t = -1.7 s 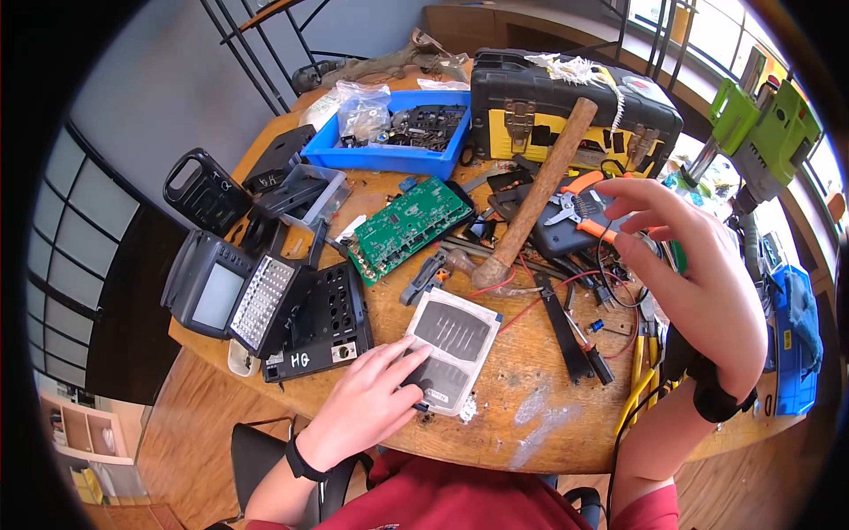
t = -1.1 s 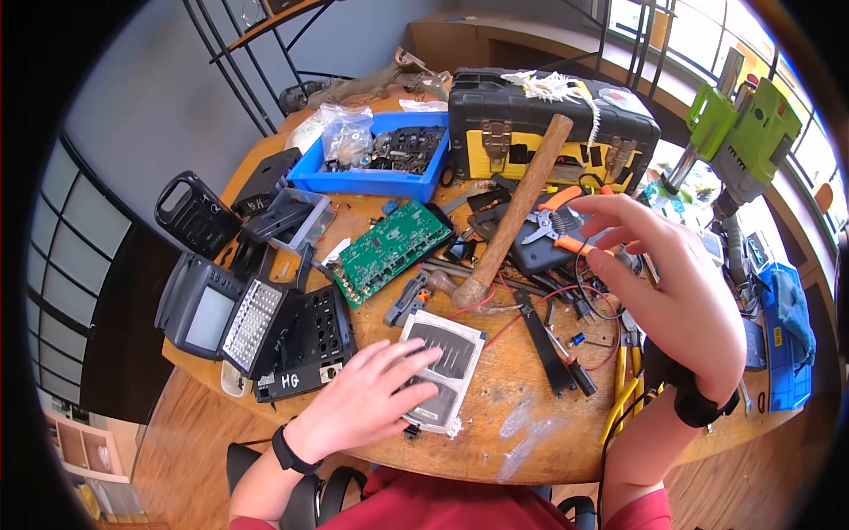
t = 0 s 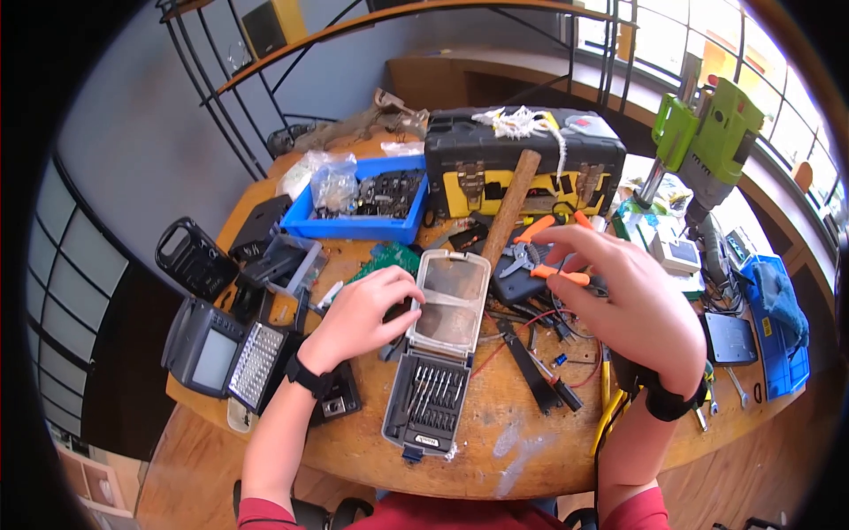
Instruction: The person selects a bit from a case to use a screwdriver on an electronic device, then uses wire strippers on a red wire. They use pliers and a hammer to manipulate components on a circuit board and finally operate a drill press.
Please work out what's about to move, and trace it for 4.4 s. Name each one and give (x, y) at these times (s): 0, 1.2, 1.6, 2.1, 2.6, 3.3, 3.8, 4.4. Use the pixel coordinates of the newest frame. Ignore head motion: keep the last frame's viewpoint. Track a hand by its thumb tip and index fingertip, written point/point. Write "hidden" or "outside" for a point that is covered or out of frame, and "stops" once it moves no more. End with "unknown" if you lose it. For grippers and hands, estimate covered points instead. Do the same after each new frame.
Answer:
left hand: (415, 313)/(416, 300) (420, 260)/(423, 250) (422, 260)/(425, 253) (425, 262)/(429, 256) stops
right hand: (554, 283)/(547, 245) (440, 392)/(441, 375) (440, 398)/(445, 378) (431, 391)/(437, 376) (425, 389)/(434, 377) (424, 392)/(434, 377) (424, 395)/(438, 378) (418, 392)/(438, 379)

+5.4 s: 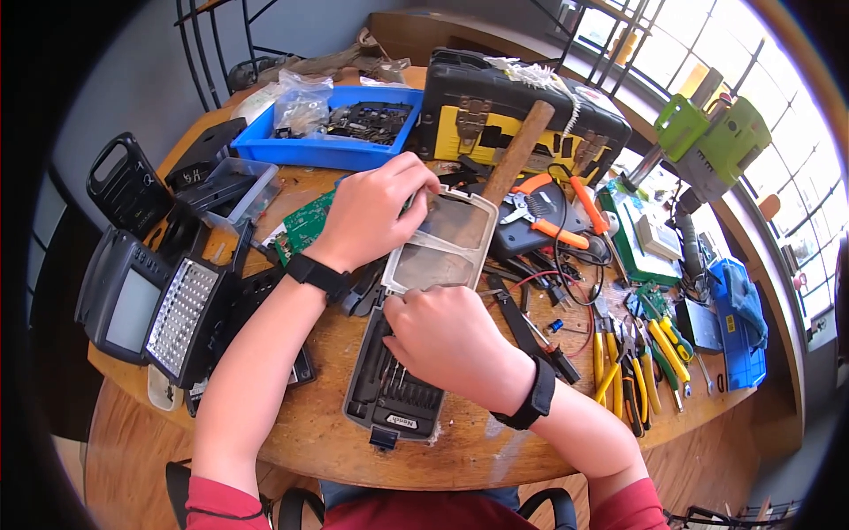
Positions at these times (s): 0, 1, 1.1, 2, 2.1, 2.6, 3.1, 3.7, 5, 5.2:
grey bit case with clear lid: (414, 305) (418, 304) (417, 302) (409, 318) stops
small grey motor with black chuck: hidden hidden hidden hidden hidden (628, 218) (487, 279) (479, 294) (521, 351) (521, 351)
left hand: (422, 190)/(429, 188) (415, 190)/(430, 176) (416, 188)/(430, 175) (402, 189)/(416, 169) (403, 188)/(415, 167) (403, 188)/(415, 169) (404, 189)/(414, 170) (407, 188)/(416, 175) stops
right hand: (393, 341)/(414, 323) (395, 332)/(410, 326) (391, 334)/(409, 327) (585, 243)/(602, 236) (588, 244)/(603, 234) (634, 213)/(647, 212) (513, 280)/(503, 240) (502, 284)/(482, 253) (518, 219)/(485, 193) (509, 239)/(484, 211)

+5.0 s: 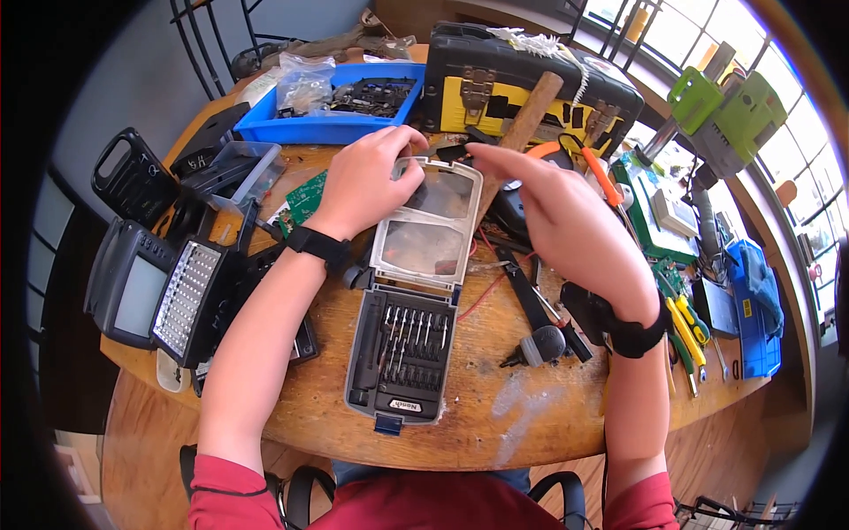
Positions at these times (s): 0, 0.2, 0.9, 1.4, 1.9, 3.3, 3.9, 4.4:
yellow and green screwdriver: (692, 321) (692, 321) (692, 321) (692, 321) (692, 321) (692, 321) (699, 301) (578, 335)
right hand: (523, 185)/(486, 158) (515, 206)/(487, 178) (509, 217)/(490, 177) (558, 186)/(546, 152) (485, 241)/(483, 223) (558, 239)/(555, 221) (698, 315)/(701, 299) (604, 307)/(593, 288)

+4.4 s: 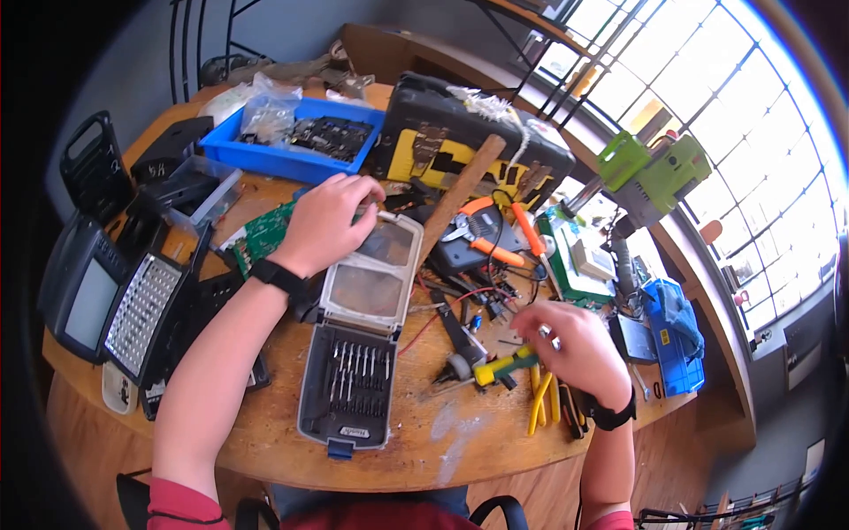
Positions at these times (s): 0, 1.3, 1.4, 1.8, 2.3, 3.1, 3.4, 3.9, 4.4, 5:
yellow and green screwdriver: (507, 364) (516, 435) (517, 435) (564, 353) (478, 221) (468, 214) (474, 209) (594, 193) (514, 202) (477, 213)
left hand: (369, 205)/(372, 199) (374, 209)/(375, 200) (374, 209)/(375, 200) (373, 211)/(374, 203) (390, 215)/(378, 216) (414, 248)/(390, 254) (411, 245)/(388, 253) (393, 226)/(375, 242) (401, 227)/(387, 254) (404, 244)/(382, 260)
right hand: (528, 340)/(519, 325) (514, 413)/(529, 394) (511, 429)/(532, 408) (574, 354)/(572, 317) (500, 202)/(481, 205) (489, 202)/(482, 194) (509, 197)/(505, 184) (624, 190)/(603, 179) (542, 195)/(518, 185) (500, 207)/(495, 189)

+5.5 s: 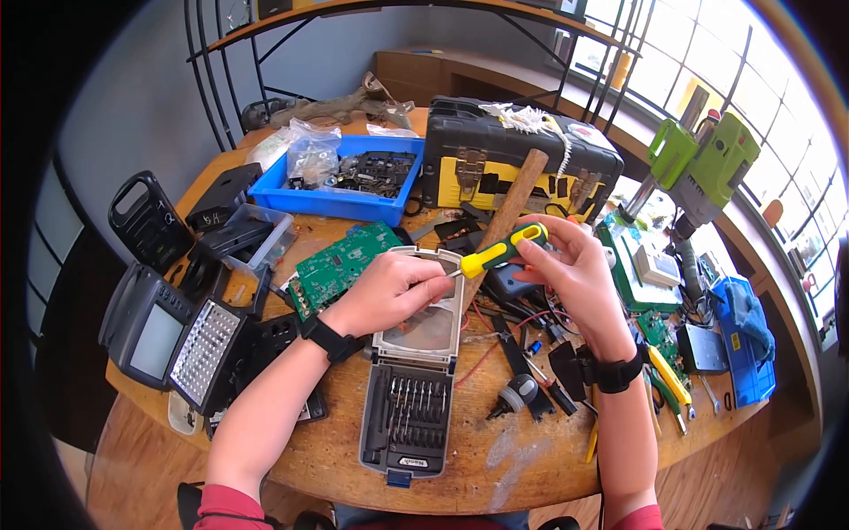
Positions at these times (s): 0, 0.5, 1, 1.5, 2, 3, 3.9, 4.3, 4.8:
grey bit case with clear lid: (413, 366) (413, 366) (410, 366) (402, 361) (400, 362) (414, 418) (412, 426) stops
yellow and green screwdriver: (503, 250) (500, 253) (689, 246) (704, 343) (684, 366) stops
wooden-handled claw hammer: (500, 223) (500, 223) (500, 223) (500, 223) (500, 223) (500, 223) (488, 248) (543, 303) (589, 326)
red wire: (482, 359) (482, 359) (482, 359) (482, 359) (482, 359) (482, 359) (482, 359) (482, 359) (488, 329)
left hand: (448, 283)/(429, 297) (452, 288)/(441, 302) (431, 265)/(435, 249) (423, 258)/(427, 247) (418, 251)/(424, 239) (419, 484)/(429, 474) (363, 227)/(362, 222) (367, 233)/(369, 232) (365, 234)/(366, 231)
right hand: (521, 242)/(520, 224) (522, 247)/(521, 227) (700, 240)/(703, 230) (712, 340)/(718, 347) (687, 384)/(697, 384) (606, 381)/(610, 367) (488, 273)/(470, 256) (525, 321)/(530, 303) (570, 341)/(591, 323)

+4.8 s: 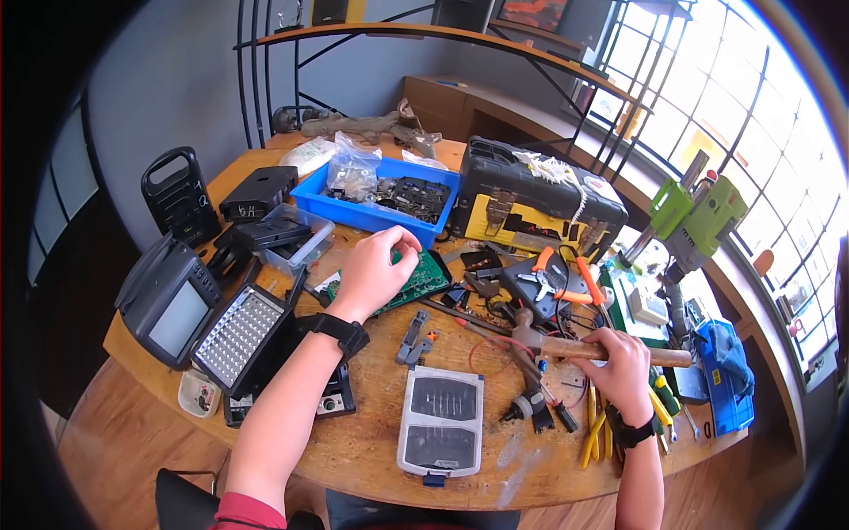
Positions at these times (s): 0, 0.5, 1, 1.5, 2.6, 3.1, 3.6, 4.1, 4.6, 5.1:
wooden-handled claw hammer: (590, 350) (605, 338) (573, 331) (546, 357) (543, 380) stops
grey plastic bracket: (411, 337) (411, 337) (411, 337) (411, 337) (411, 337) (411, 337) (414, 316) (421, 194) hidden hidden
red wire: (504, 347) (520, 307) (519, 387) stops
left hand: (414, 251)/(413, 249) (410, 251)/(410, 249) (410, 249)/(410, 251) (409, 249)/(409, 250) (532, 296)/(544, 250) (450, 315)/(433, 285) (421, 312)/(397, 304) (423, 186)/(414, 178) (505, 283)/(495, 235) (544, 327)/(539, 258)
right hand: (574, 360)/(593, 346) (590, 343)/(607, 336) (546, 336)/(567, 322) (522, 359)/(537, 343) (670, 293)/(670, 284) (669, 291)/(670, 287) (682, 293)/(681, 285) (692, 294)/(692, 295) stops

